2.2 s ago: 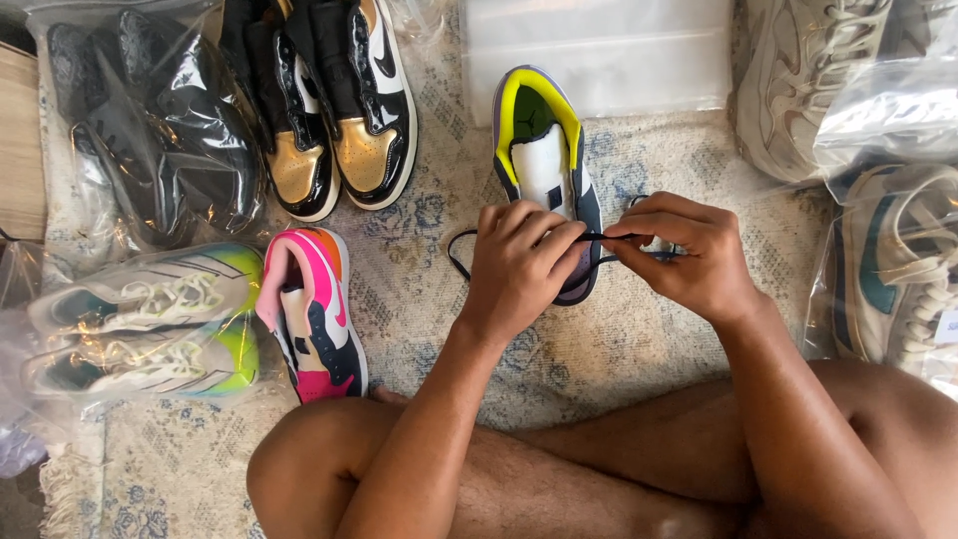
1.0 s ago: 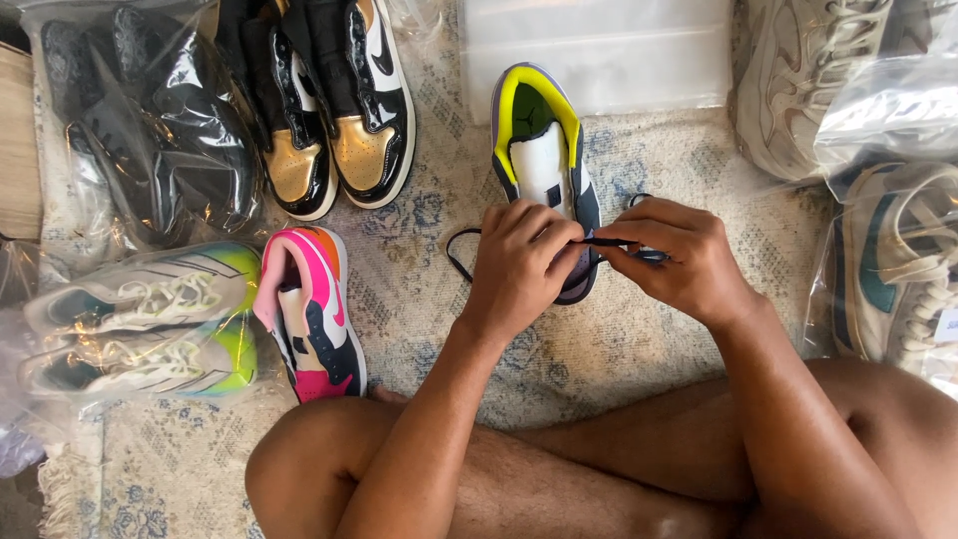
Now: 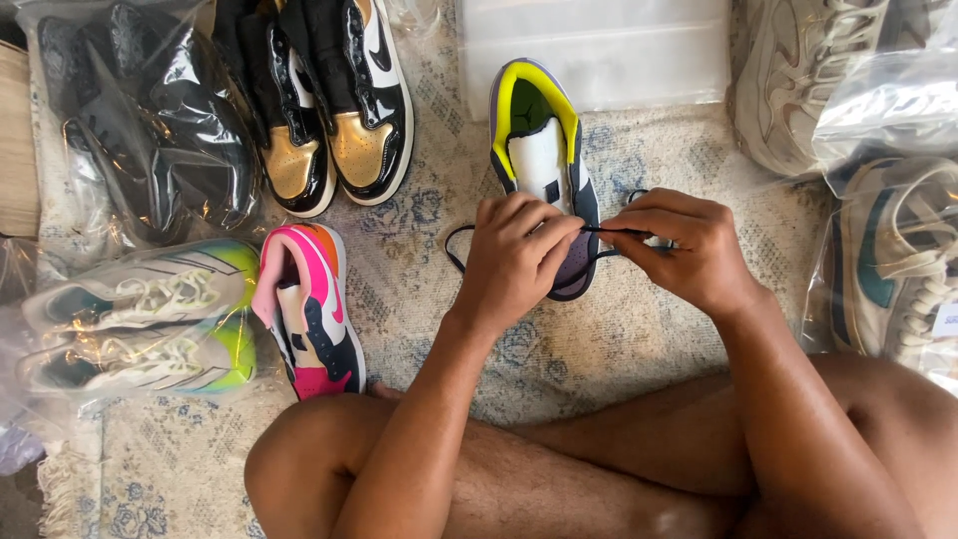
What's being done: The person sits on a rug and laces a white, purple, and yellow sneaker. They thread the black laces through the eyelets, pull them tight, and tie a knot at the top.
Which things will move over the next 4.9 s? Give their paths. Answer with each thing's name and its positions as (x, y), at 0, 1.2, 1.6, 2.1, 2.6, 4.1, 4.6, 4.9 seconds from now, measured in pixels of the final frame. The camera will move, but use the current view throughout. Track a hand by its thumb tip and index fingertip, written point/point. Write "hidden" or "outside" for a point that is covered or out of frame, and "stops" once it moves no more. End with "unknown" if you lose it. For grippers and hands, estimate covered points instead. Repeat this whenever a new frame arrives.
black shoelace: (594, 229) (598, 224) (608, 215) (619, 216) (639, 215) (583, 220) (551, 226) (532, 226)
left hand: (574, 229)/(579, 228) (571, 225)/(576, 221) (569, 230)/(574, 225) (538, 240)/(544, 219) (535, 241)/(545, 220) (580, 216)/(574, 203) (455, 158)/(448, 159) (398, 153)/(396, 172)
right hand: (612, 228)/(612, 227) (613, 231)/(620, 225) (637, 214)/(640, 207) (664, 201)/(674, 187) (745, 156)/(766, 144) (574, 226)/(575, 217) (564, 237)/(561, 224) (558, 254)/(555, 235)

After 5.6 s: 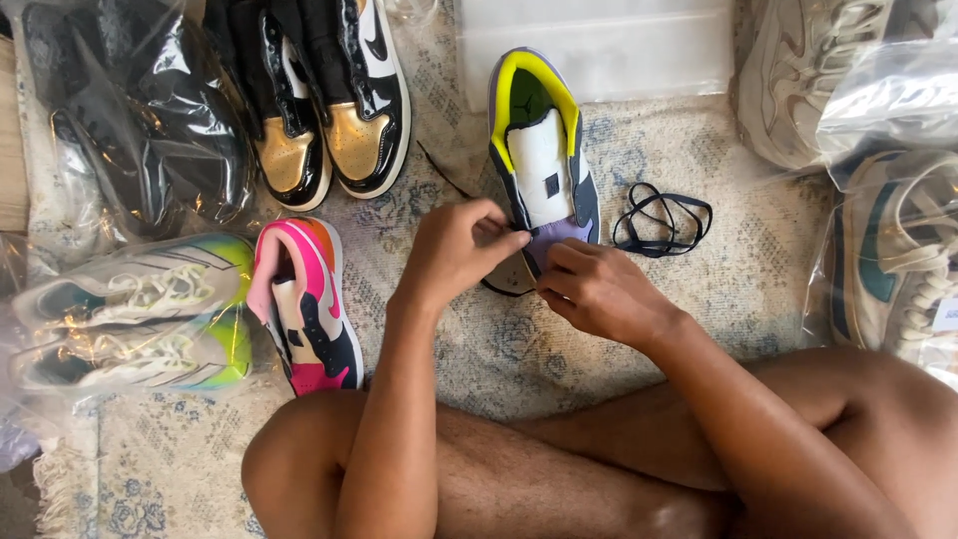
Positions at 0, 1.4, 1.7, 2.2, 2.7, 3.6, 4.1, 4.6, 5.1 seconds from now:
black shoelace: (659, 222) (639, 211) (629, 227) (541, 235) (544, 236) (558, 227) (558, 227) (577, 237) (558, 237)
left hand: (522, 240)/(509, 228) (521, 246)/(512, 234) (518, 247)/(512, 233) (533, 240)/(514, 229) (534, 244)/(513, 231) (509, 231)/(501, 231) (515, 239)/(511, 210) (569, 240)/(574, 248) (516, 238)/(521, 244)
right hand: (547, 288)/(555, 292) (778, 179)/(780, 159) (679, 172)/(680, 174) (543, 244)/(550, 238) (558, 247)/(568, 246) (599, 212)/(605, 213) (602, 218)/(607, 219) (589, 240)/(594, 245) (597, 237)/(603, 247)

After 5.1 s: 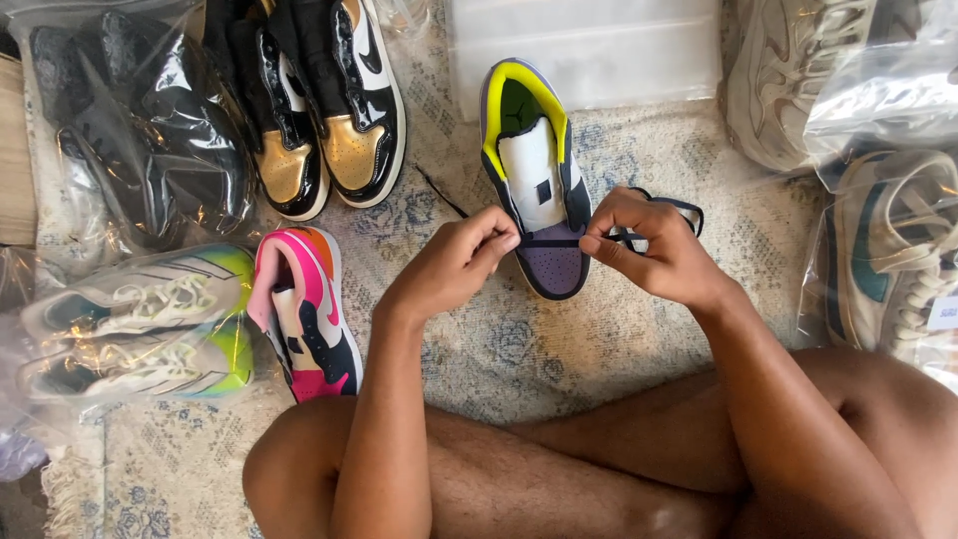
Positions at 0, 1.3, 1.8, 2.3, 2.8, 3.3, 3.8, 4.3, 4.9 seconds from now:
black shoelace: (551, 243) (547, 252) (522, 240) (549, 257) (548, 266) (507, 249) (544, 253) (552, 251) (523, 227)
left hand: (510, 244)/(515, 249) (514, 251)/(518, 259) (444, 238)/(439, 246) (529, 251)/(534, 228) (530, 268)/(535, 271) (442, 252)/(432, 255) (514, 251)/(520, 233) (520, 261)/(527, 264) (415, 231)/(423, 225)
right hand: (589, 242)/(595, 252) (577, 257)/(583, 267) (594, 244)/(601, 256) (570, 257)/(572, 265) (565, 266)/(566, 272) (578, 256)/(580, 265) (576, 256)/(575, 263) (588, 253)/(583, 261) (651, 221)/(647, 233)

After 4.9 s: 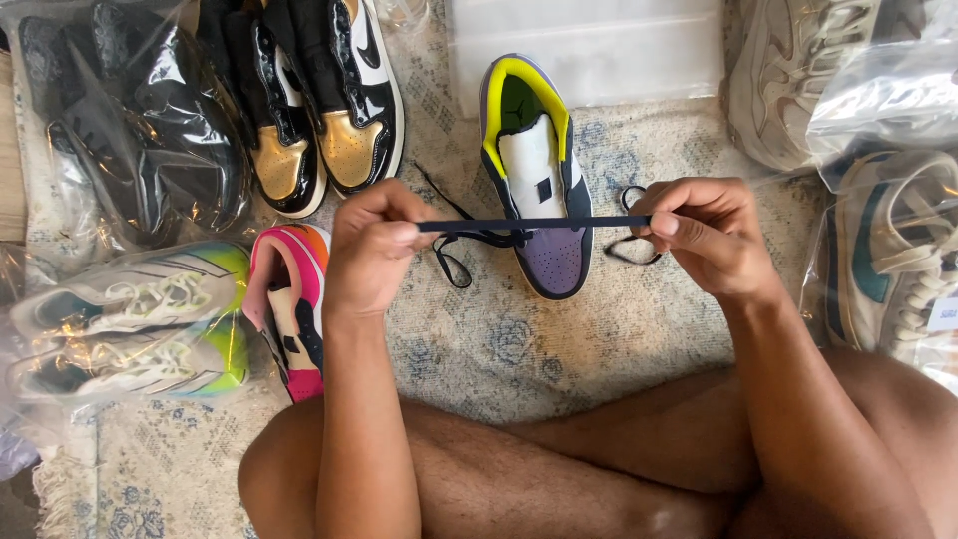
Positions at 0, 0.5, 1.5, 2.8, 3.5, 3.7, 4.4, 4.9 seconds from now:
black shoelace: (524, 226) (518, 253) (555, 263) (489, 253) (432, 246) (430, 241) (493, 243) (480, 260)
left hand: (414, 230)/(423, 223) (420, 268)/(412, 278) (540, 267)/(555, 270) (383, 235)/(391, 244) (552, 266)/(558, 273) (539, 260)/(542, 275) (406, 240)/(405, 254) (457, 313)/(449, 316)
right hand: (653, 220)/(649, 232) (636, 234)/(641, 247) (571, 260)/(566, 270) (606, 244)/(602, 256) (576, 267)/(563, 272) (575, 267)/(568, 279) (618, 231)/(620, 239) (623, 234)/(617, 233)

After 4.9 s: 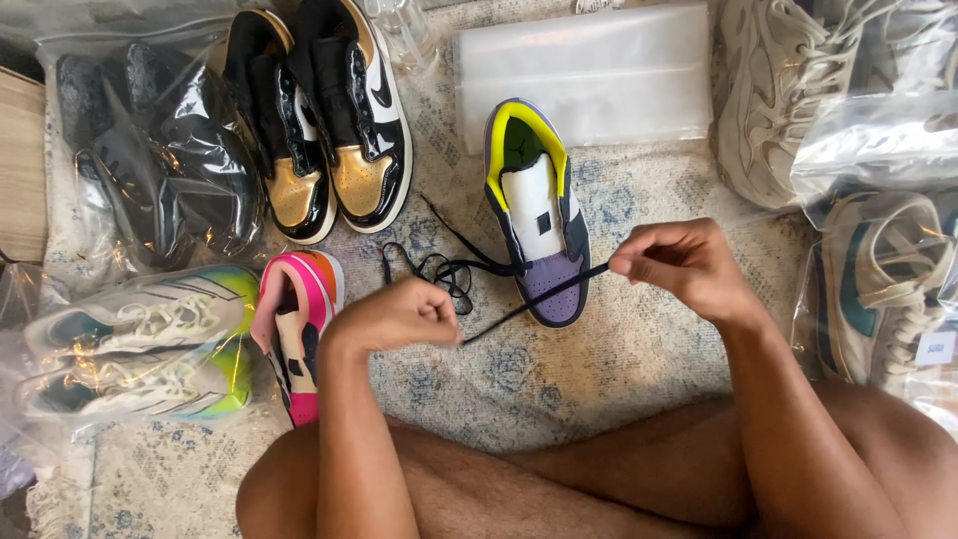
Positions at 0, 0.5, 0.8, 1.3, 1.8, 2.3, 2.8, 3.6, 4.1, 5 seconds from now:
black shoelace: (486, 284) (440, 273) (428, 266) (442, 271) (443, 275) (447, 272) (449, 270) (451, 271) (429, 257) (451, 273)
left hand: (463, 335)/(455, 338) (551, 311)/(562, 300) (549, 282)/(545, 282) (577, 275)/(573, 273) (567, 273)/(558, 263) (561, 272)/(572, 255) (568, 267)/(574, 249) (563, 260)/(574, 256) (521, 265)/(527, 261) (556, 263)/(564, 252)
right hand: (623, 263)/(617, 262) (592, 299)/(582, 297) (597, 263)/(601, 245) (591, 239)/(585, 240) (616, 258)/(608, 254) (600, 254)/(595, 253) (590, 253)/(588, 246) (583, 256)/(587, 246) (586, 258)/(589, 248) (592, 264)/(587, 252)

